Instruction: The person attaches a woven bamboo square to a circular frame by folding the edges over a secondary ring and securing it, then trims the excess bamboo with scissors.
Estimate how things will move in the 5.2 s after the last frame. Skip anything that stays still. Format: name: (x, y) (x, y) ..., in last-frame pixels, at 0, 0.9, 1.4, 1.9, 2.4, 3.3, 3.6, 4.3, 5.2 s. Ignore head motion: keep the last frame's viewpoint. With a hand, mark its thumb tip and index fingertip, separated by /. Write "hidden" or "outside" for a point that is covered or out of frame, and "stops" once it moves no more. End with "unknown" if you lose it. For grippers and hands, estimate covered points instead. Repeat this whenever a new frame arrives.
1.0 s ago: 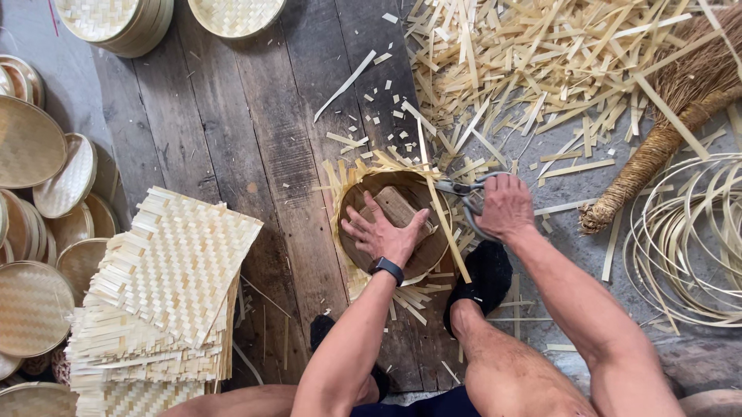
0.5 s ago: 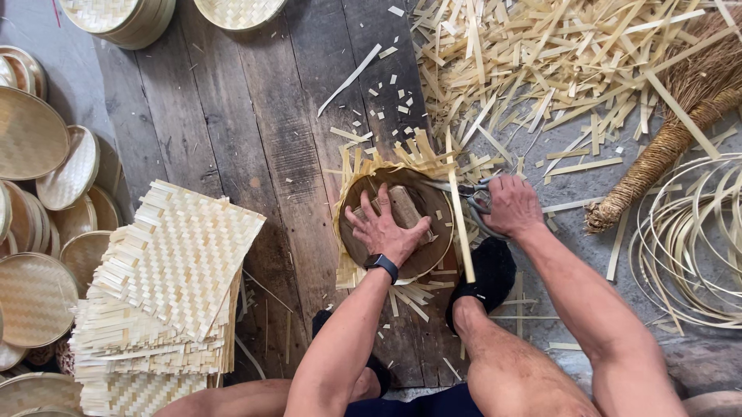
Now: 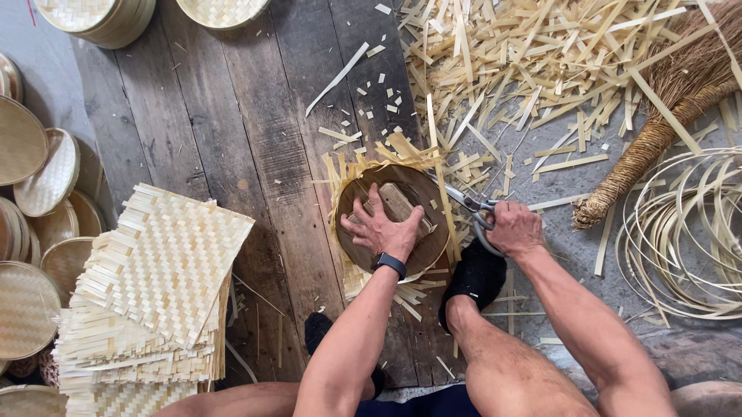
metal scissors: (474, 207) (464, 201) (460, 194) (465, 205) (464, 202) (453, 195) (459, 198) (450, 202) (461, 197)
wooden block: (398, 212) (396, 220) (395, 219) (397, 218) (394, 226) stops
left hand: (420, 212)/(375, 185) (421, 230)/(394, 186) (410, 249)/(408, 194) (416, 247)/(373, 183) (401, 264)/(390, 188) (418, 250)/(375, 191) (410, 258)/(388, 189) (393, 270)/(404, 200) (410, 256)/(393, 195)
right hand: (489, 215)/(502, 215) (467, 190)/(483, 182) (472, 192)/(483, 188) (473, 193)/(488, 198) (474, 196)/(484, 183) (473, 192)/(476, 189) (469, 194)/(488, 188) (464, 202)/(473, 190) (475, 200)/(491, 189)

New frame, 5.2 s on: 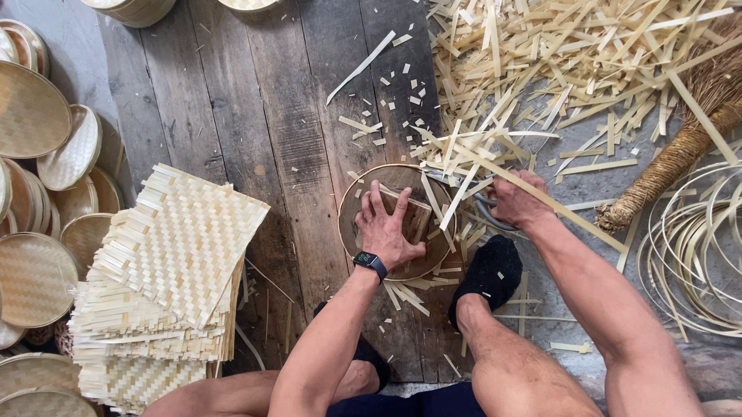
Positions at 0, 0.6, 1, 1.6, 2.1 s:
metal scissors: (475, 191) (477, 178) (532, 208) (521, 173) (526, 174)
round bamboo frame with woven mat: (397, 222) (394, 223) (382, 214) (410, 219) (416, 218)
wooden block: (403, 220) (403, 223) (388, 215) (407, 225) (407, 225)
left hand: (421, 249)/(407, 187) (409, 259)/(417, 204) (412, 213)/(365, 185) (375, 185)/(353, 156) (408, 152)/(396, 164)
right hand: (490, 195)/(507, 185) (493, 183)/(507, 187) (521, 220)/(534, 231) (521, 202)/(545, 192) (465, 203)/(468, 199)

